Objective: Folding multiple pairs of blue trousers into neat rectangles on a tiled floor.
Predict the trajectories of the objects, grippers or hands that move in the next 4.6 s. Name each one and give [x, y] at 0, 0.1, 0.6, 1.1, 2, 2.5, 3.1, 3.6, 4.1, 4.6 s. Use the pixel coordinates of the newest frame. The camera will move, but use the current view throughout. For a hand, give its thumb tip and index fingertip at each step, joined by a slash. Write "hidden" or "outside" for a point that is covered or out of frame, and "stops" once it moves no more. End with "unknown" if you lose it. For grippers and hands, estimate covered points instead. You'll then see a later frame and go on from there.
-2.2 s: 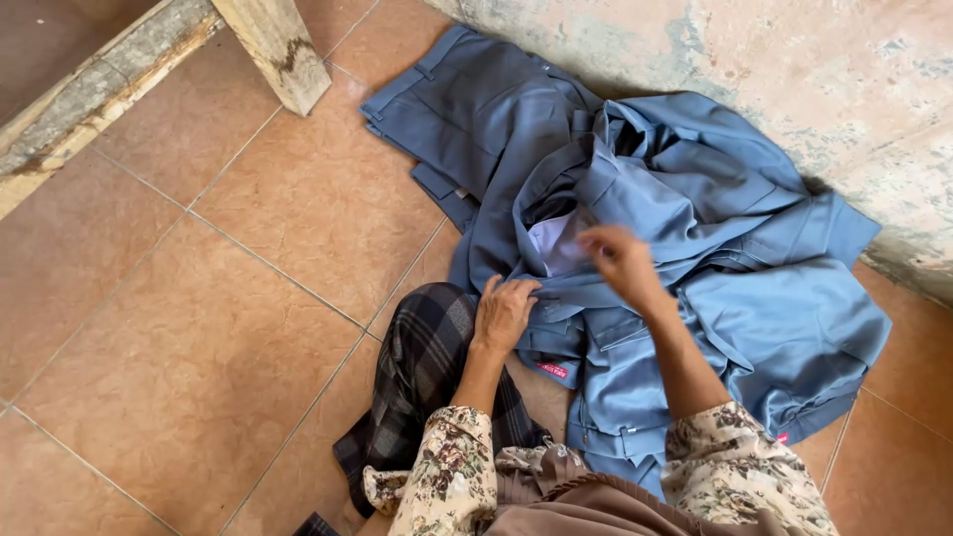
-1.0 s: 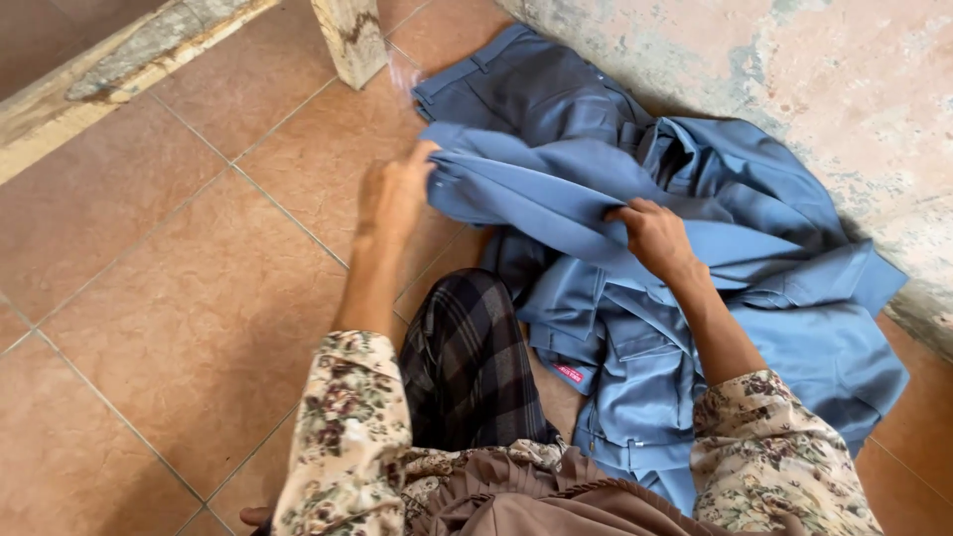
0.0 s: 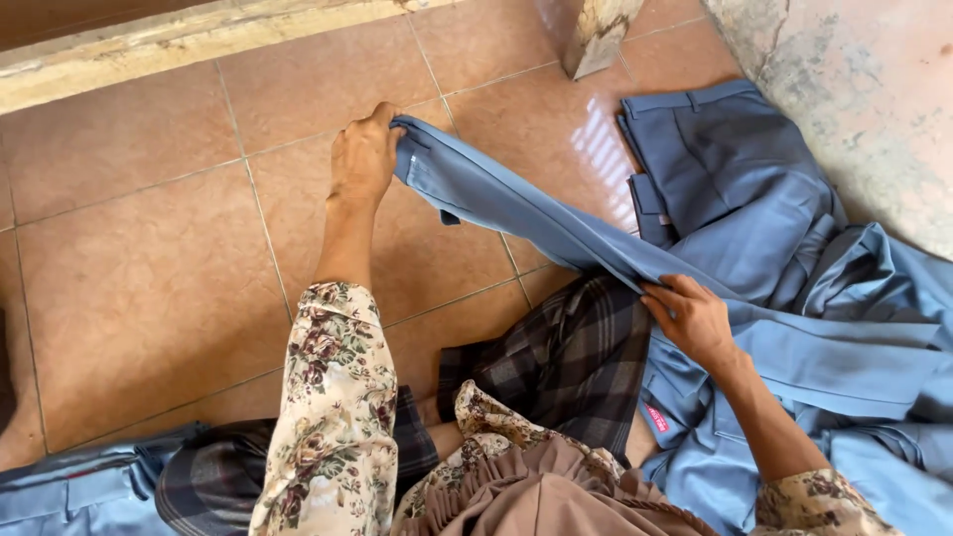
blue trousers: [618, 256] [615, 254] [563, 151] [443, 253] [365, 259] [278, 254] [329, 300] [329, 288] [307, 290] [319, 295]
left hand: [400, 134]/[398, 122] [388, 131]/[385, 119] [266, 87]/[258, 75] [196, 334]/[168, 349] [254, 266]/[265, 279] [76, 295]/[107, 296] [221, 328]/[169, 328] [397, 351]/[378, 301] [377, 343]/[360, 307] [352, 340]/[344, 323]
right hand: [639, 297]/[644, 289] [644, 286]/[654, 280] [654, 132]/[661, 116] [448, 292]/[446, 291] [533, 283]/[531, 273] [540, 208]/[534, 202] [549, 262]/[545, 247] [535, 268]/[560, 242] [503, 235]/[490, 201] [535, 260]/[538, 253]

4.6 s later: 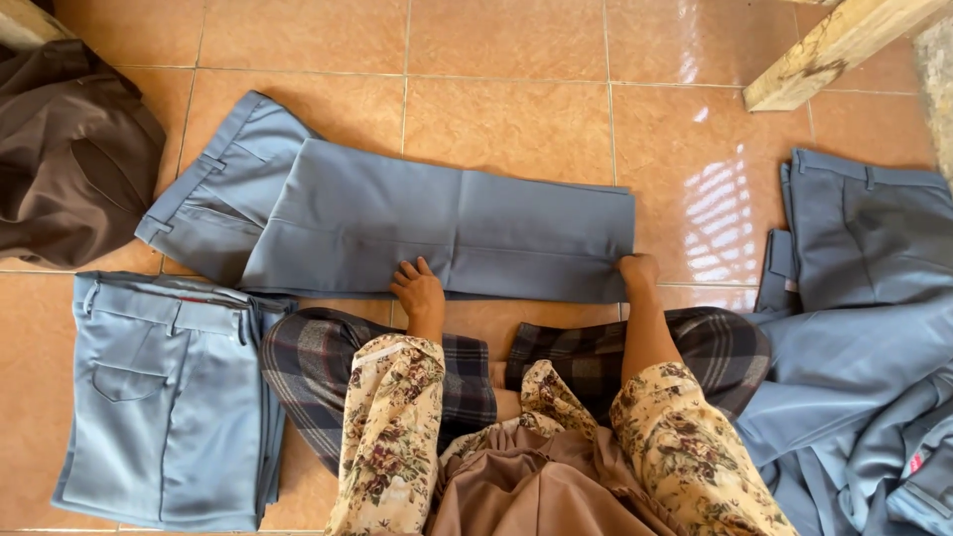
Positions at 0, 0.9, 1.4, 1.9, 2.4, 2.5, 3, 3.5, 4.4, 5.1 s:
blue trousers: [402, 223] [394, 218] [437, 221] [485, 241] [418, 225] [414, 226] [412, 227] [502, 226] [479, 238] [488, 233]
left hand: [421, 278]/[417, 259] [429, 274]/[436, 250] [493, 275]/[500, 258] [598, 304]/[612, 285] [449, 255]/[437, 252] [441, 262]/[433, 250] [428, 279]/[422, 258] [521, 290]/[521, 262] [454, 269]/[461, 276] [421, 274]/[408, 272]
right hand: [618, 267]/[623, 260] [597, 252]/[628, 237] [674, 203]/[676, 184] [734, 228]/[753, 206] [527, 252]/[536, 226] [563, 251]/[574, 233] [583, 268]/[604, 259] [686, 210]/[691, 187] [526, 280]/[537, 256] [501, 333]/[522, 278]

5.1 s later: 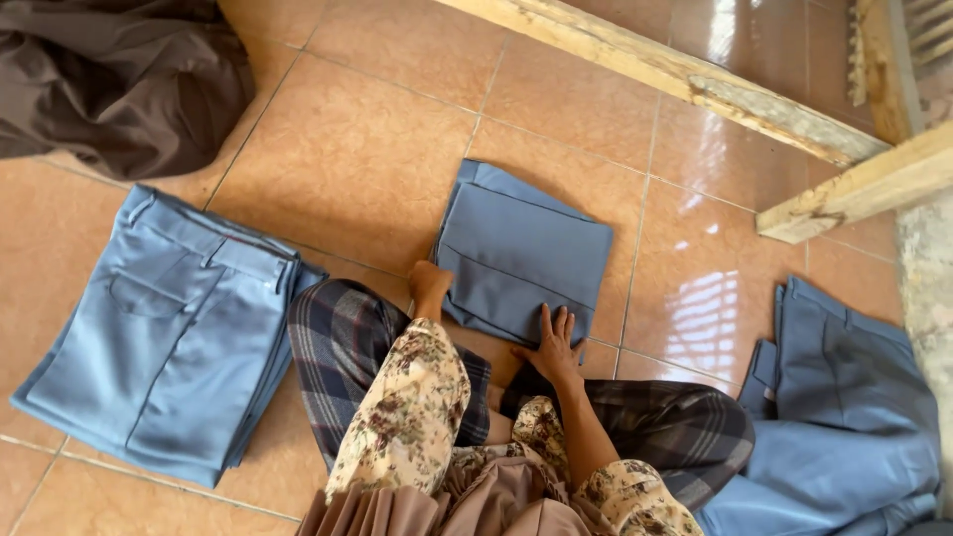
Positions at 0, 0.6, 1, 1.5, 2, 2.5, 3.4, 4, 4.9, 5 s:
blue trousers: [524, 256] [486, 254] [547, 240] [549, 248] [546, 283] [512, 252] [155, 344] [142, 364] [134, 382] [134, 382]
left hand: [448, 277]/[435, 272] [469, 233]/[453, 216] [556, 250]/[540, 241] [522, 296]/[492, 304] [543, 309]/[521, 300] [441, 284]/[436, 266] [164, 457]/[107, 452] [116, 458]/[20, 477] [452, 236]/[422, 204] [502, 242]/[477, 208]
right hand: [514, 349]/[546, 304] [524, 347]/[516, 317] [542, 320]/[543, 314] [550, 311]/[548, 311] [616, 287]/[613, 293] [647, 171]/[635, 147] [288, 281]/[311, 246] [280, 252]/[294, 225] [481, 248]/[501, 212] [532, 255]/[555, 223]

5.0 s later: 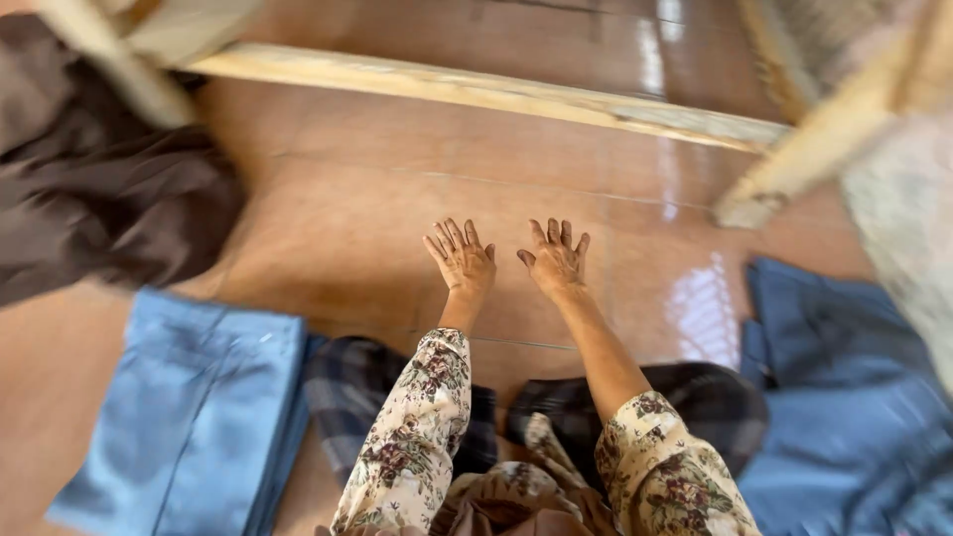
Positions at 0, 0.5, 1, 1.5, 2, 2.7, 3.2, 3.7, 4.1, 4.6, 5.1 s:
blue trousers: hidden outside outside outside outside outside outside outside [843, 465] [691, 368] [515, 293]
left hand: [491, 247]/[464, 223] [729, 316]/[723, 277] [740, 508]/[752, 471] [799, 510]/[780, 484] [764, 462]/[761, 446] [777, 492]/[791, 466] [791, 460]/[765, 420] [799, 428]/[816, 408] [647, 334]/[660, 322] [525, 285]/[531, 273] [340, 272]/[325, 270]
right hand: [519, 252]/[533, 222] [756, 331]/[792, 312] outside [835, 535]/[839, 534] [807, 534]/[820, 516] outside [771, 483]/[786, 470] outside/[839, 517] [737, 473]/[749, 426] [670, 364]/[676, 362] [482, 332]/[485, 326]

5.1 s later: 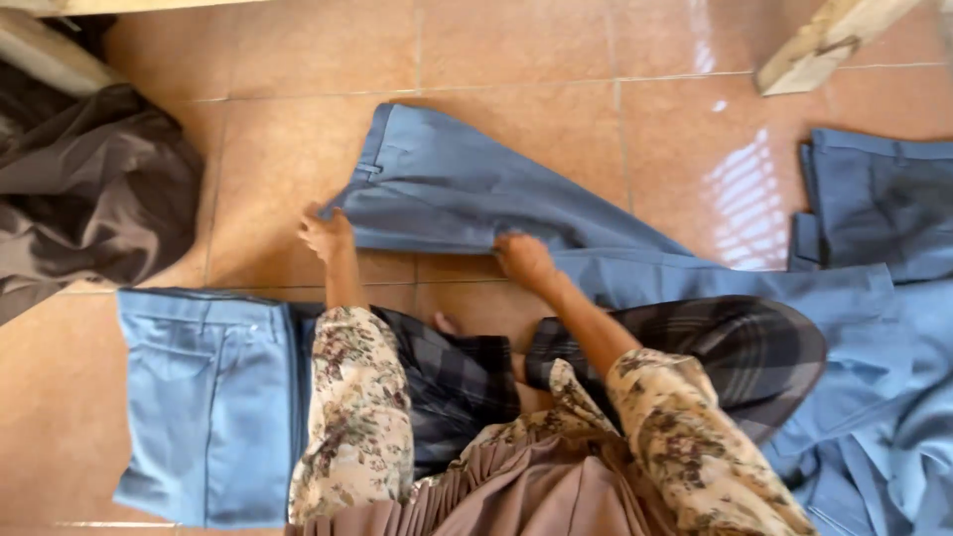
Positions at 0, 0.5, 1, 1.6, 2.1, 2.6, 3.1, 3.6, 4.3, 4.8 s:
blue trousers: [529, 208] [522, 218] [466, 211] [440, 196] [433, 227] [439, 225] [442, 208] [438, 228] [427, 234] [463, 209]
left hand: [342, 210]/[326, 210] [473, 244]/[470, 256] [344, 206]/[346, 221] [258, 207]/[272, 223] [340, 236]/[307, 231] [481, 289]/[488, 266] [421, 193]/[425, 180] [474, 273]/[472, 268] [482, 303]/[472, 280] [475, 271]/[474, 259]
right hand: [500, 254]/[502, 247] [524, 280]/[524, 273] [603, 300]/[602, 273] [631, 229]/[628, 226] [646, 240]/[671, 225] [663, 215]/[662, 223] [696, 120]/[685, 129] [676, 228]/[677, 231] [634, 245]/[663, 245] [726, 168]/[721, 160]

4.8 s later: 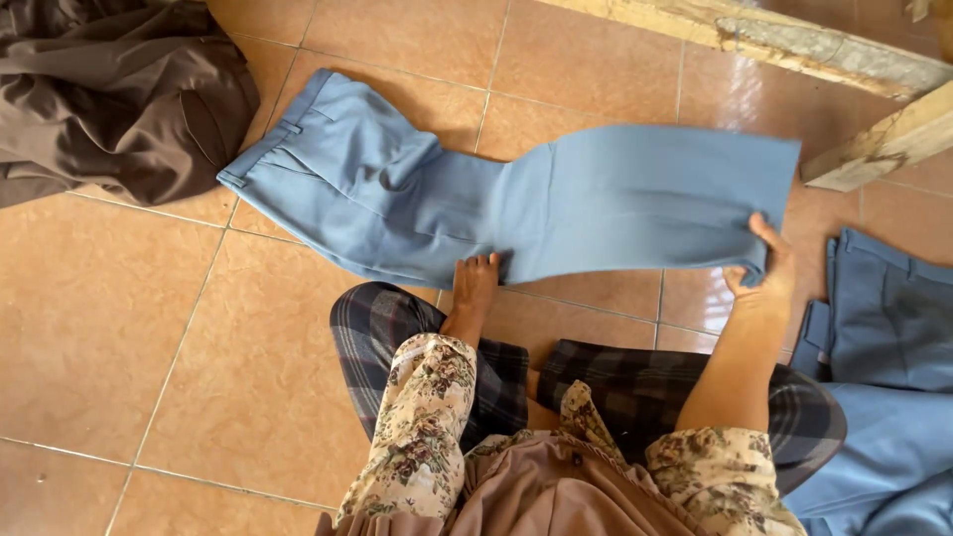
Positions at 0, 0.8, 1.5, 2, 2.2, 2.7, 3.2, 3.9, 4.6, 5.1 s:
blue trousers: [491, 208] [482, 237] [471, 230] [440, 227] [445, 224] [427, 221] [531, 227] [490, 213] [462, 202] [476, 187]
left hand: [486, 272]/[488, 260] [554, 318]/[555, 319] [589, 360]/[593, 343] [451, 267]/[462, 245] [440, 251]/[438, 241] [430, 250]/[427, 254] [515, 256]/[512, 244] [429, 227]/[400, 220] [415, 203]/[410, 211] [506, 166]/[502, 165]
right hand: [756, 225]/[751, 216] [767, 239]/[769, 258] [699, 210]/[703, 205] [573, 250]/[583, 243] [607, 290]/[626, 286] [575, 282]/[600, 285] [641, 191]/[650, 173] [479, 283]/[502, 249] [503, 281]/[492, 234] [518, 250]/[530, 248]

